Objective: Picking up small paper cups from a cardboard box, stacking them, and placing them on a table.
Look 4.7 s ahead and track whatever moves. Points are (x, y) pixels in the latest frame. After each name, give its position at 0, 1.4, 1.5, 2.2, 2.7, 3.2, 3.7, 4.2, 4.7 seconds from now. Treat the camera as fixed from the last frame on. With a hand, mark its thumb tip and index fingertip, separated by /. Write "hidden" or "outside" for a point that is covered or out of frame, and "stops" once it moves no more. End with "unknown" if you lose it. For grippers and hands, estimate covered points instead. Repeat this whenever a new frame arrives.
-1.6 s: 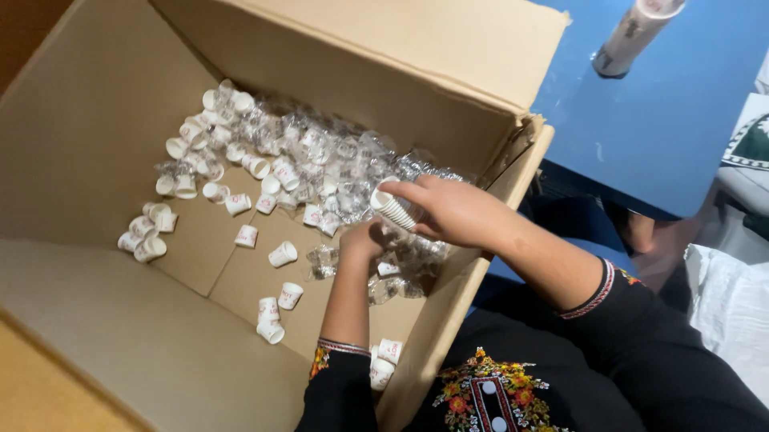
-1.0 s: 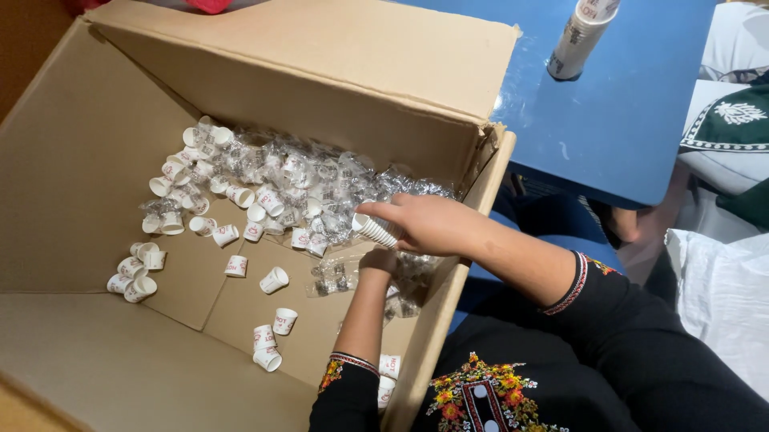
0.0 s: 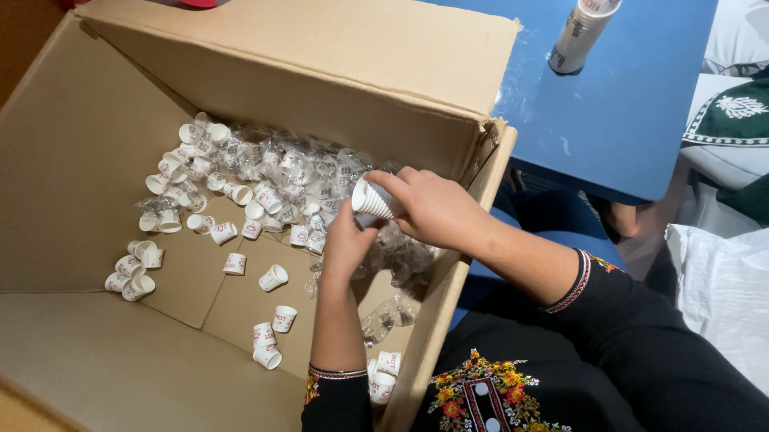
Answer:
tall stack of white paper cups: (377, 200) (368, 213) (367, 217) (373, 230) (375, 232) (369, 210) (357, 227) (359, 236) (358, 229)
small white paper cup: hidden hidden hidden (288, 242) (306, 223) (313, 227) (328, 233) hidden hidden
left hand: (374, 224)/(360, 201) (318, 213)/(312, 198) (320, 213)/(315, 211) (312, 197)/(325, 197) (329, 236)/(311, 219) (326, 232)/(304, 219) (334, 217)/(325, 200) (336, 216)/(350, 191) (346, 210)/(333, 199)
right hand: (399, 221)/(368, 178) (397, 232)/(360, 187) (397, 235)/(360, 191) (403, 249)/(363, 208) (403, 250)/(363, 205) (397, 237)/(364, 187) (404, 231)/(350, 210) (402, 239)/(348, 220) (400, 243)/(347, 214)

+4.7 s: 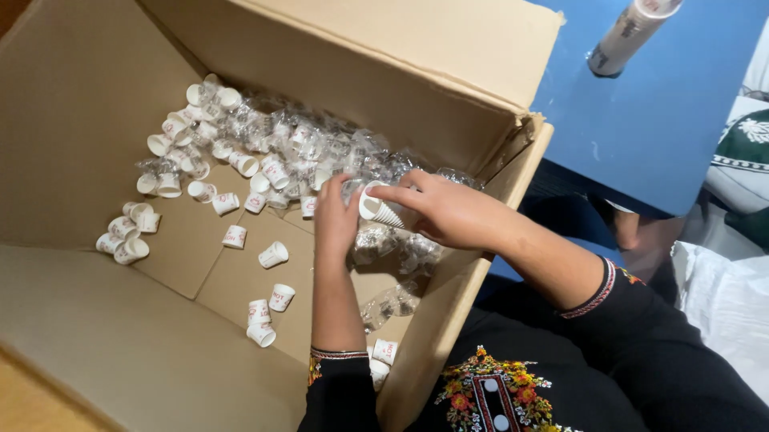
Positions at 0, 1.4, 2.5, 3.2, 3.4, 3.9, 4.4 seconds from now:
tall stack of white paper cups: (381, 208) (390, 215) (396, 201) (394, 207) (389, 169) (417, 145) (418, 146)
small white paper cup: (309, 208) (322, 198) (356, 187) (378, 197) hidden hidden hidden
left hand: (363, 189)/(349, 176) (339, 206)/(327, 191) (337, 190)/(298, 177) (375, 206)/(343, 184) (334, 201)/(307, 183) (369, 210)/(357, 182) (339, 194)/(328, 189)
right hand: (421, 227)/(372, 190) (419, 228)/(374, 194) (422, 220)/(386, 169) (417, 223)/(378, 174) (416, 216)/(381, 165) (417, 187)/(435, 96) (423, 187)/(445, 103)

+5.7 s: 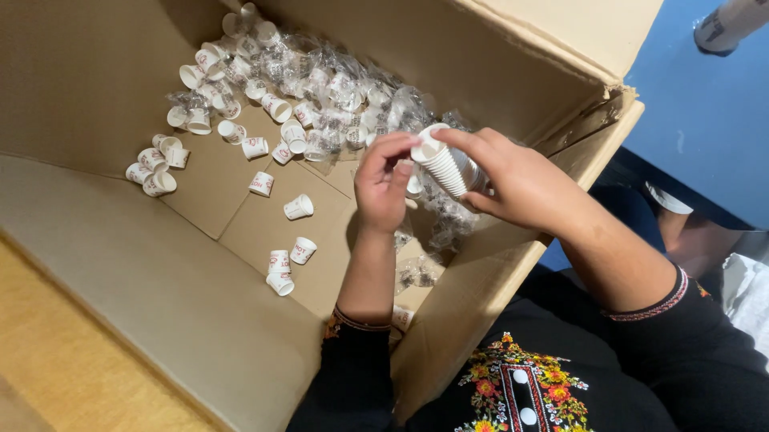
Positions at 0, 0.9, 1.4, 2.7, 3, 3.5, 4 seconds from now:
tall stack of white paper cups: (445, 166) (515, 88) (497, 101) (425, 182) (429, 188) (450, 224) (464, 209)
clear printed plastic sleeve: hidden (463, 190) (453, 201) (425, 194) (429, 194) (450, 222) (464, 207)
left hand: (421, 159)/(423, 149) (452, 180)/(454, 171) (428, 161)/(430, 154) (402, 157)/(401, 153) (419, 159)/(418, 155) (427, 167)/(422, 166) (473, 201)/(447, 161)
right hand: (469, 204)/(435, 135) (511, 124)/(598, 40) (487, 139)/(556, 50) (462, 194)/(434, 149) (454, 189)/(444, 168) (453, 188)/(442, 154) (485, 136)/(497, 124)

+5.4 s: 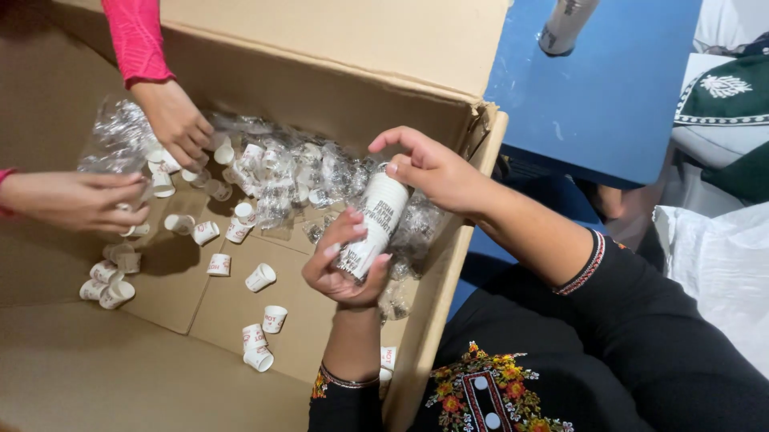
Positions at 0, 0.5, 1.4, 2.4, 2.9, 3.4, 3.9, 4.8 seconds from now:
tall stack of white paper cups: (373, 224) (341, 230) (635, 66) (617, 31) stops
clear printed plastic sleeve: (373, 224) (341, 230) (635, 66) (617, 31) stops
left hand: (395, 255)/(342, 245) (362, 240)/(324, 220) (352, 200)/(339, 183) (360, 204)/(342, 193) (402, 228)/(396, 211) (230, 267)/(191, 284) (306, 230)/(297, 218) (370, 205)/(351, 181)
right hand: (388, 166)/(374, 148) (368, 220)/(352, 159) (597, 94)/(655, 64) (624, 60)/(666, 24) (548, 106)/(561, 78) (411, 201)/(402, 187) (405, 204)/(399, 193) (402, 215)/(397, 184)

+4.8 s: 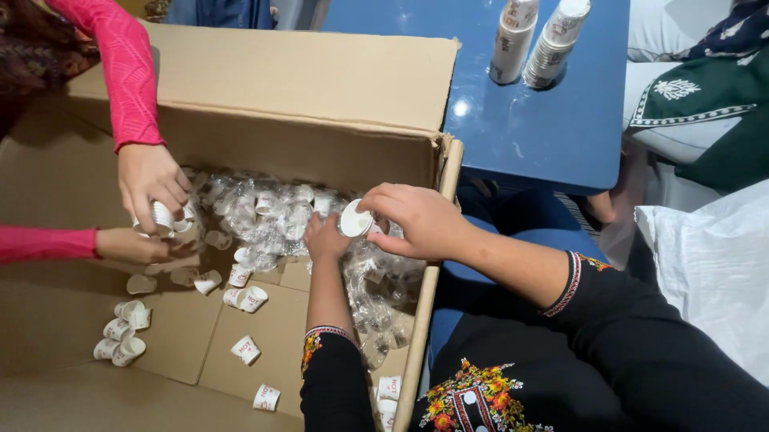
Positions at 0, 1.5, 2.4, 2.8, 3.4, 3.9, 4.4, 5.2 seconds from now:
short stack of white paper cups: (359, 220) (365, 217) (366, 208) (378, 217) (364, 218) (365, 225) (371, 226) (361, 217)
small white paper cup: hidden (330, 226) (318, 226) (352, 223) hidden hidden hidden hidden
small white paper cup: hidden hidden hidden hidden (336, 264) (295, 228) (342, 231) hidden
left hand: (356, 234)/(335, 213) (342, 232)/(319, 210) (337, 234)/(308, 223) (352, 234)/(327, 210) (342, 270)/(326, 266) (303, 239)/(279, 232) (336, 243)/(324, 234) (284, 243)/(265, 235)
right hand: (371, 241)/(363, 213) (376, 236)/(370, 207) (375, 232)/(366, 196) (381, 233)/(358, 190) (382, 235)/(364, 213) (382, 238)/(358, 213) stops

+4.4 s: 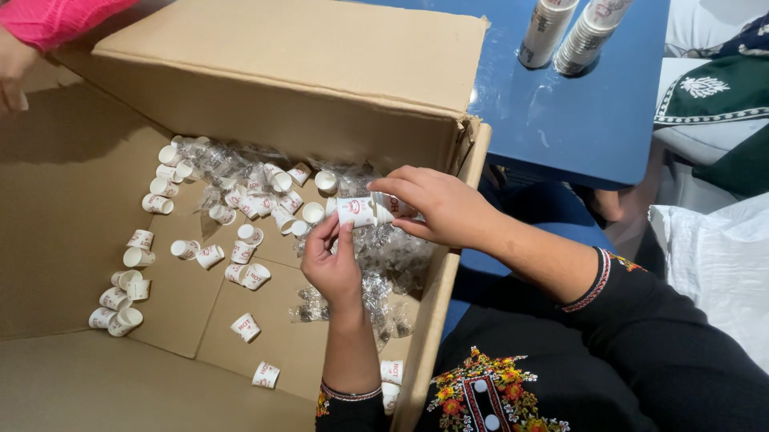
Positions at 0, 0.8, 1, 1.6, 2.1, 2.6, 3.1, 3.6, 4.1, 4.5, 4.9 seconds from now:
small white paper cup: (314, 214) (314, 214) (314, 214) (324, 202) (297, 193) (378, 206) hidden hidden hidden hidden hidden
small white paper cup: hidden (340, 210) (340, 210) (340, 210) (340, 210) (341, 211) (342, 211) (342, 211) (323, 209) (319, 203) (361, 205)
left hand: (347, 224)/(336, 215) (292, 221)/(273, 213) (320, 229)/(302, 215) (329, 212)/(318, 196) (293, 201)/(297, 212) (370, 216)/(367, 218) (360, 190)/(349, 176) (344, 218)/(333, 207) (328, 213)/(318, 209) (316, 216)/(300, 221) (366, 220)/(354, 215)

